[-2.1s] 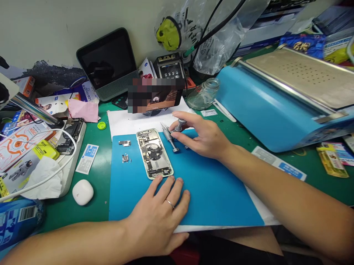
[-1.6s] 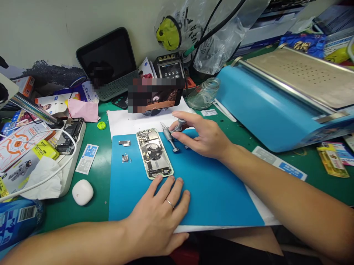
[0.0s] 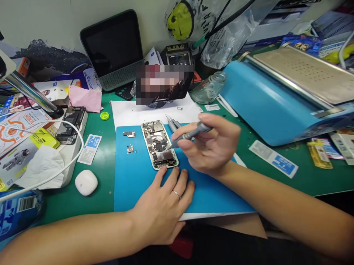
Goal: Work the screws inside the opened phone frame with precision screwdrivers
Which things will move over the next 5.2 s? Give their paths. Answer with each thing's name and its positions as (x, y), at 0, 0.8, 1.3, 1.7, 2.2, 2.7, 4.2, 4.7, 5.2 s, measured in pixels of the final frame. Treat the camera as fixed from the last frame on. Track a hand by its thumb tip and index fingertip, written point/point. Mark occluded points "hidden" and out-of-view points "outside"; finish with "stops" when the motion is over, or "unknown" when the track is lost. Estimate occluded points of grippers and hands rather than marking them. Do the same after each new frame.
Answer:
silver precision screwdriver: (187, 136) (168, 156) (168, 157) (166, 160) (167, 159) (165, 162) (167, 154) (171, 150) (169, 150)
right hand: (182, 144)/(207, 119) (169, 162)/(176, 145) (168, 163)/(174, 146) (165, 167)/(171, 150) (169, 161)/(164, 154) (162, 168)/(163, 157) (163, 161)/(167, 141) (165, 158)/(171, 136) (163, 158)/(165, 136)

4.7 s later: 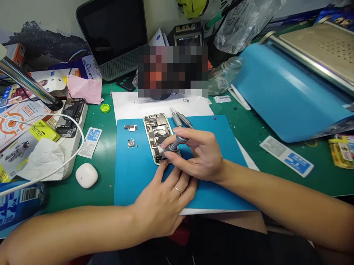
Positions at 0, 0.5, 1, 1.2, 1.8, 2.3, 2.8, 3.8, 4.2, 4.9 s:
silver precision screwdriver: (173, 146) (171, 146) (170, 149) (170, 155) (169, 155) (168, 154) (170, 149) (174, 143) (174, 142) (177, 137)
right hand: (167, 153)/(174, 131) (165, 154)/(168, 131) (166, 155)/(173, 135) (164, 161)/(170, 144) (169, 158)/(168, 147) (165, 160)/(168, 147) (167, 157)/(170, 137) (168, 150)/(174, 129) (170, 149)/(177, 129) (170, 144)/(177, 121)

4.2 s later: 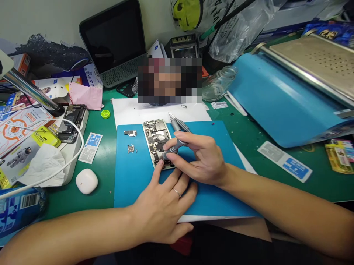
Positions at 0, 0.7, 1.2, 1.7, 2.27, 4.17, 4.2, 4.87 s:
silver precision screwdriver: (173, 149) (176, 143) (176, 143) (174, 141) (174, 141) (194, 157) (193, 147) (193, 126)
right hand: (169, 155)/(175, 136) (169, 150)/(175, 129) (169, 150)/(175, 129) (168, 148)/(173, 128) (169, 145)/(175, 127) (182, 168)/(187, 167) (182, 163)/(194, 165) (178, 136)/(195, 107)

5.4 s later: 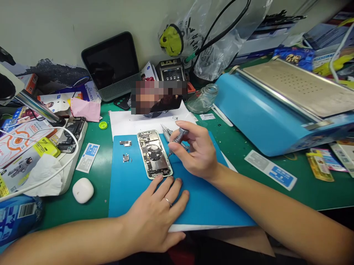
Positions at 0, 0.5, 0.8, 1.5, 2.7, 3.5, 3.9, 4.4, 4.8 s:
silver precision screwdriver: (178, 140) (195, 132) (192, 133) (173, 140) (174, 144) (177, 135) (175, 140) (171, 146) (169, 145)
right hand: (171, 144)/(176, 122) (203, 116)/(183, 116) (177, 132)/(181, 126) (168, 146)/(176, 108) (166, 152)/(177, 131) (170, 138)/(160, 134) (169, 139)/(160, 136) (168, 143)/(159, 143) (169, 144)/(159, 144)

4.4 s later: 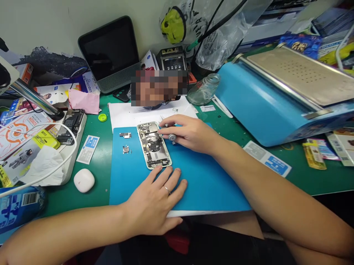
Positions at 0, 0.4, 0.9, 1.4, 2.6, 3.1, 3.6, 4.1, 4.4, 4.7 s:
silver precision screwdriver: (170, 137) (168, 136) (169, 136) (169, 136) (168, 129) stops
dark gray precision screwdriver: hidden hidden hidden hidden (174, 127) (175, 127) (179, 121) (193, 104) (192, 112) (185, 112)
right hand: (167, 134)/(159, 134) (168, 135)/(158, 135) (169, 136)/(158, 137) (169, 130)/(157, 132) (176, 133)/(170, 141) (173, 132)/(168, 136) (178, 125)/(175, 127) (196, 100)/(204, 93) (190, 104)/(192, 101) (181, 110)/(183, 101)

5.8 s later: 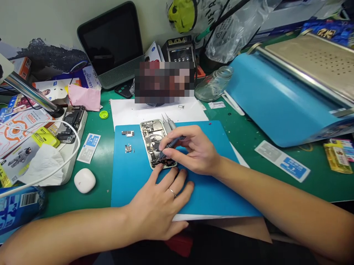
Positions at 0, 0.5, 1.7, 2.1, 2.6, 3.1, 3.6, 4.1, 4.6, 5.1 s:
dark gray precision screwdriver: (170, 145) (169, 146) (169, 146) (176, 140) (182, 134) (185, 134) (183, 140) stops
left hand: (191, 225)/(193, 184) (192, 224)/(193, 184) (191, 224)/(193, 184) (193, 230)/(193, 186) (168, 169)/(160, 168) (166, 165)/(161, 153) (163, 160)/(160, 156) (161, 158)/(159, 158) stops
right hand: (165, 152)/(168, 142) (164, 152)/(167, 142) (166, 150)/(167, 141) (170, 144)/(176, 129) (177, 136)/(184, 113) (182, 140)/(192, 110) (179, 146)/(187, 118) stops

